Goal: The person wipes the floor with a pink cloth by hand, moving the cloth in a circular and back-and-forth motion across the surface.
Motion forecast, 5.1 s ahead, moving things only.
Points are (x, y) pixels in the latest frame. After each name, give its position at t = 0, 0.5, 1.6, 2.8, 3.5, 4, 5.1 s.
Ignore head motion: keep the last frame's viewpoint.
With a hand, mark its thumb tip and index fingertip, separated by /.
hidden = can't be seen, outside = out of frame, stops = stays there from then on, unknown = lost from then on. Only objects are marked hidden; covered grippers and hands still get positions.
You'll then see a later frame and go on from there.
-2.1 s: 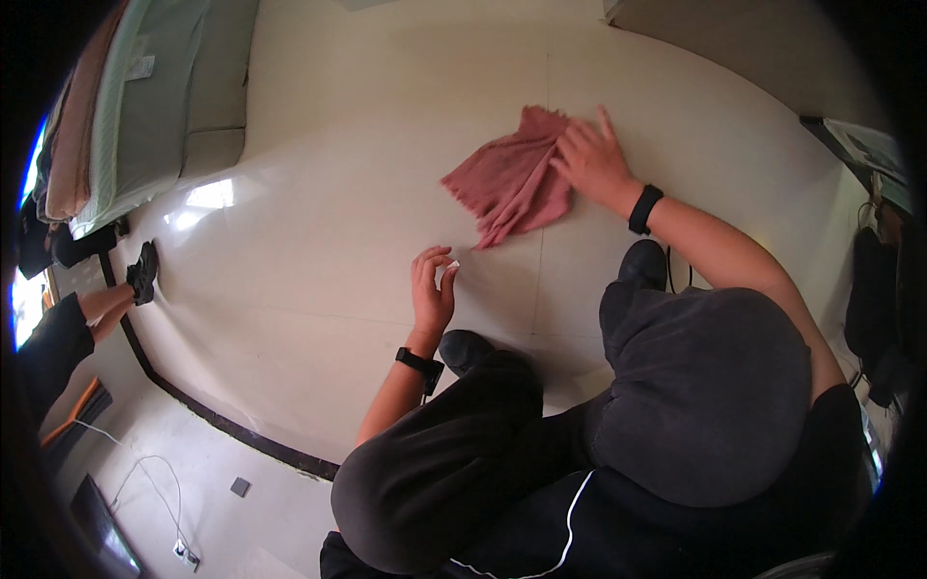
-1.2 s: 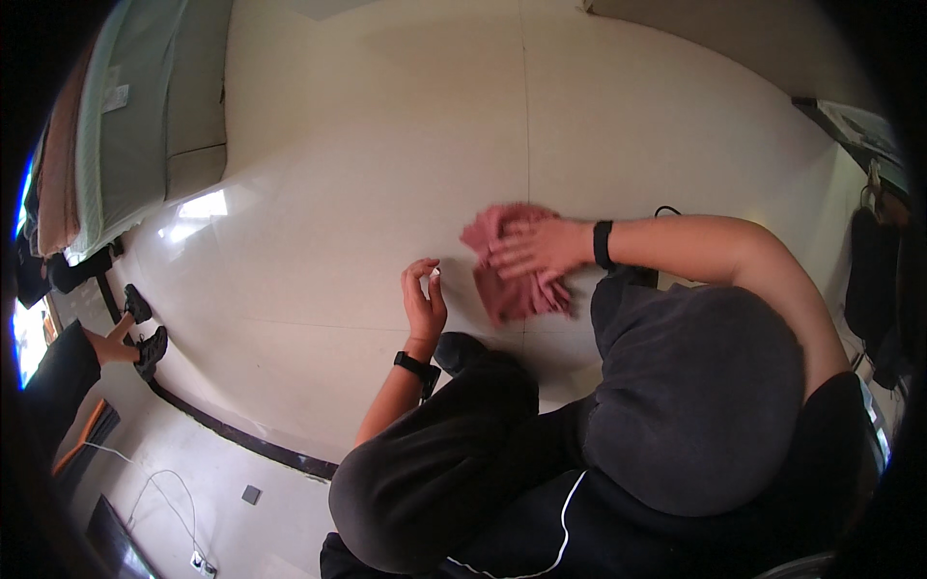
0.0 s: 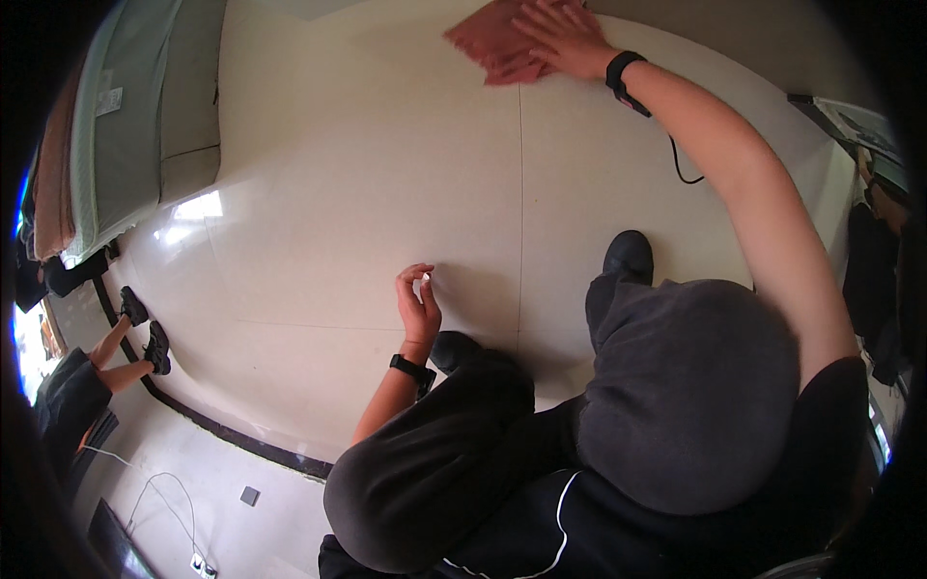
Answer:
pink cloth: (519, 38) (514, 147) (527, 225) (547, 46) (544, 47) (546, 69) (716, 129)
small white scrap: (426, 276) (427, 269) (446, 272) (450, 270) (440, 265) (441, 268) (465, 278)
left hand: (425, 276)/(426, 271) (420, 260)/(427, 265) (441, 264)/(443, 267) (446, 262)/(448, 263) (436, 261)/(439, 268) (437, 263)/(438, 268) (460, 273)/(458, 283)
right hand: (530, 58)/(515, 26) (536, 191)/(503, 162) (557, 256)/(511, 241) (557, 61)/(547, 21) (552, 64)/(547, 22) (549, 108)/(537, 57) (689, 145)/(718, 122)

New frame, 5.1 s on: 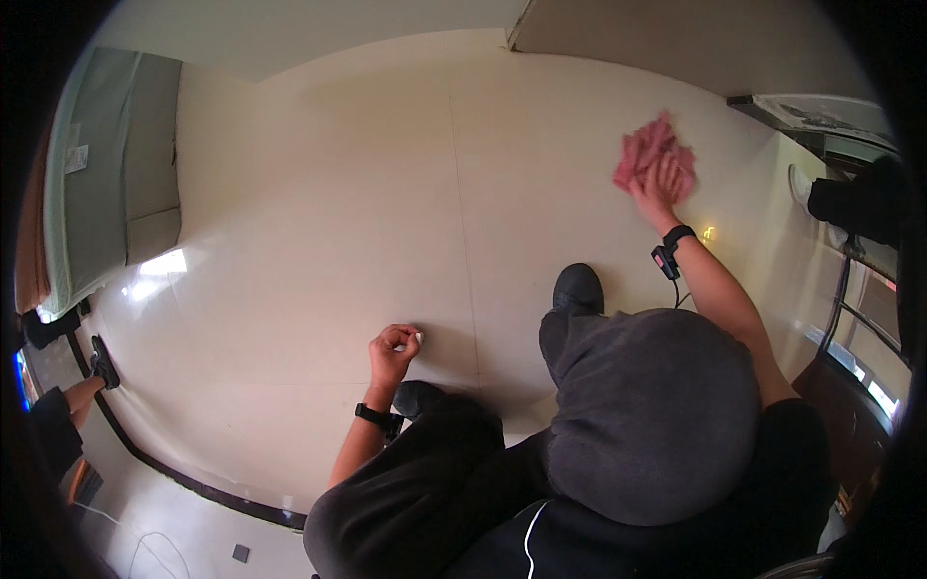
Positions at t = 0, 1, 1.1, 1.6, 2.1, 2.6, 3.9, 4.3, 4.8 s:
pink cloth: (655, 158) (482, 101) (485, 104) (491, 119) (445, 234) (474, 283) (475, 102) (470, 173) (492, 180)
small white scrap: (419, 337) (397, 327) (390, 327) (385, 325) (387, 331) (388, 332) hidden hidden hidden
left hand: (414, 334)/(413, 343) (393, 325)/(394, 333) (386, 323)/(388, 331) (379, 317)/(384, 327) (379, 317)/(377, 329) (381, 322)/(364, 326) (381, 313)/(390, 332) (386, 321)/(391, 348) (381, 320)/(383, 340)
right hand: (628, 179)/(656, 151) (487, 125)/(482, 76) (490, 121)/(488, 73) (485, 161)/(483, 105) (471, 284)/(433, 245) (506, 294)/(452, 282) (485, 142)/(469, 87) (492, 225)/(459, 168) (544, 210)/(475, 177)

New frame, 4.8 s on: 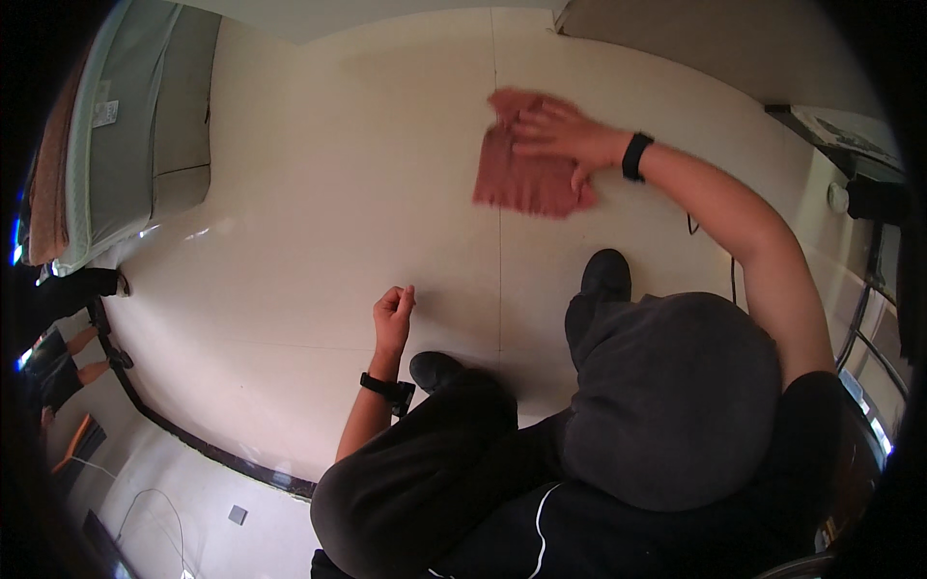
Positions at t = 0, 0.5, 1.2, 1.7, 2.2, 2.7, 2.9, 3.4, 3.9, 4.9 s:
pink cloth: (533, 156) (540, 123) (546, 149) (555, 166) (556, 163) (558, 141) (556, 140) (568, 144) (552, 142) (684, 114)
right hand: (581, 191)/(516, 151) (577, 186)/(521, 119) (576, 205)/(577, 200) (586, 233)/(577, 213) (581, 225)/(573, 207) (585, 158)/(583, 150) (591, 141)/(586, 135) (595, 183)/(576, 181) (536, 182)/(520, 136) (661, 108)/(693, 97)

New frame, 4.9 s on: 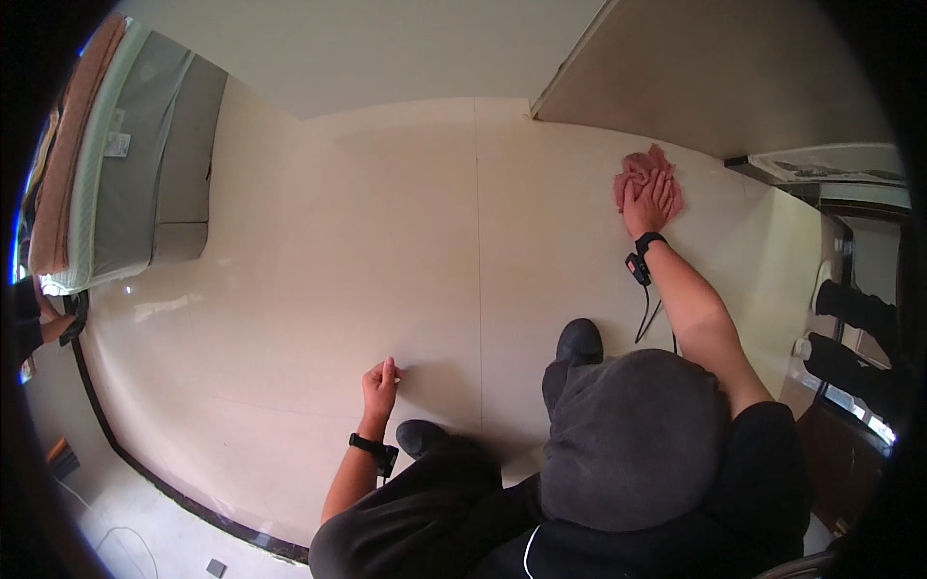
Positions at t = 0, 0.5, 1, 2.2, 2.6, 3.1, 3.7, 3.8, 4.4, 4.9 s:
pink cloth: (647, 182) (465, 292) (644, 187) (462, 290) (517, 186) (491, 328) (470, 274) (479, 217) (538, 151) (471, 248)
left hand: (391, 357)/(399, 376) (404, 360)/(403, 367) (410, 365)/(406, 363) (402, 367)/(400, 356) (404, 369)/(401, 359) (404, 367)/(402, 356) (404, 370)/(401, 361) (406, 369)/(402, 359) (402, 371)/(399, 361) (391, 365)/(386, 353)
right hand: (626, 180)/(655, 165) (477, 334)/(445, 309) (633, 197)/(647, 178) (489, 315)/(452, 297) (505, 211)/(494, 171) (509, 363)/(487, 369) (490, 313)/(460, 316) (488, 258)/(458, 249) (526, 160)/(522, 129) (471, 278)/(447, 249)

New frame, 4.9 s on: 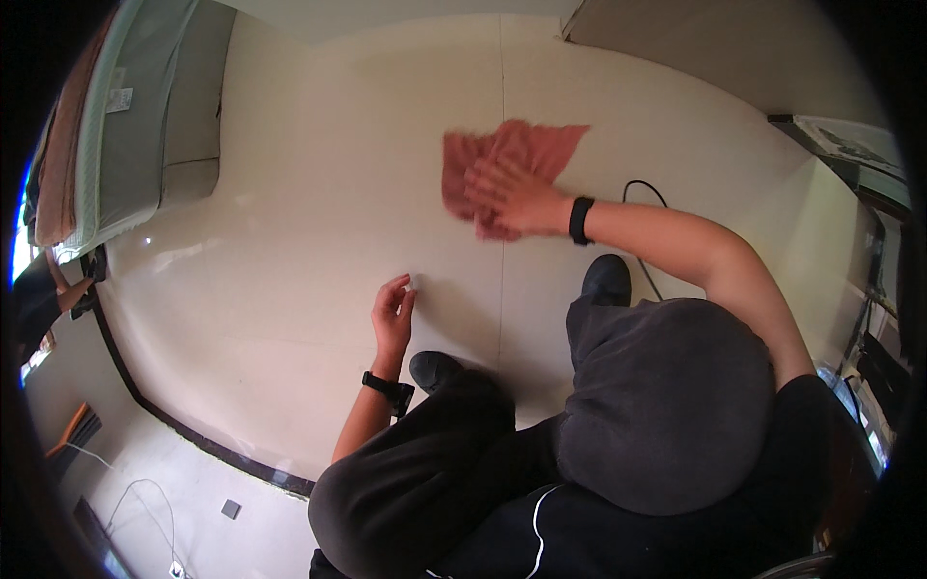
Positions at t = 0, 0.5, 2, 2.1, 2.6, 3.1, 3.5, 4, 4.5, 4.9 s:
pink cloth: (504, 171) (506, 294) (487, 171) (487, 171) (487, 171) (487, 171) (480, 179) (468, 212) (486, 204) (570, 178)
small white scrap: (413, 282) (424, 284) (474, 307) (472, 305) (498, 169) (498, 168) hidden hidden hidden hidden
left hand: (414, 291)/(409, 278) (429, 290)/(420, 275) (475, 305)/(473, 307) (474, 303)/(471, 305) (458, 290)/(456, 291) (456, 291)/(454, 291) (449, 284)/(448, 274) (488, 278)/(482, 226) (509, 262)/(511, 209) (558, 237)/(588, 212)
right hand: (503, 204)/(478, 172) (523, 320)/(494, 322) (478, 316)/(478, 304) (475, 313)/(475, 302) (502, 173)/(503, 161) (509, 173)/(503, 159) (496, 205)/(481, 193) (493, 237)/(481, 226) (529, 243)/(517, 240) (556, 247)/(541, 237)

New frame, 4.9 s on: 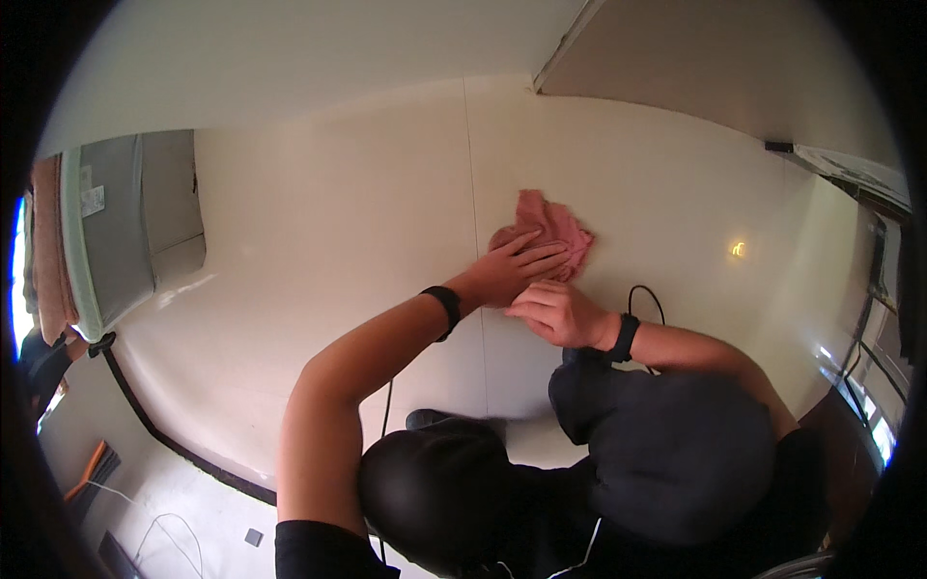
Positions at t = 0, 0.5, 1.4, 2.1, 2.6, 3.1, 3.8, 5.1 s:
pink cloth: (545, 240) (545, 144) (275, 341) (487, 207) (408, 230) (283, 389) (471, 200) (304, 394)
left hand: (536, 295)/(566, 268) (563, 199)/(561, 144) (290, 339)/(265, 332) (507, 258)/(513, 218) (424, 254)/(416, 212) (293, 373)/(271, 382) (507, 247)/(499, 203) (291, 389)/(275, 388)
right hand: (530, 317)/(514, 311) (545, 315)/(531, 307) (498, 339)/(482, 338) (552, 305)/(542, 296) (561, 313)/(554, 305) (552, 238)/(547, 218) (534, 312)/(518, 297) (512, 339)/(503, 337)

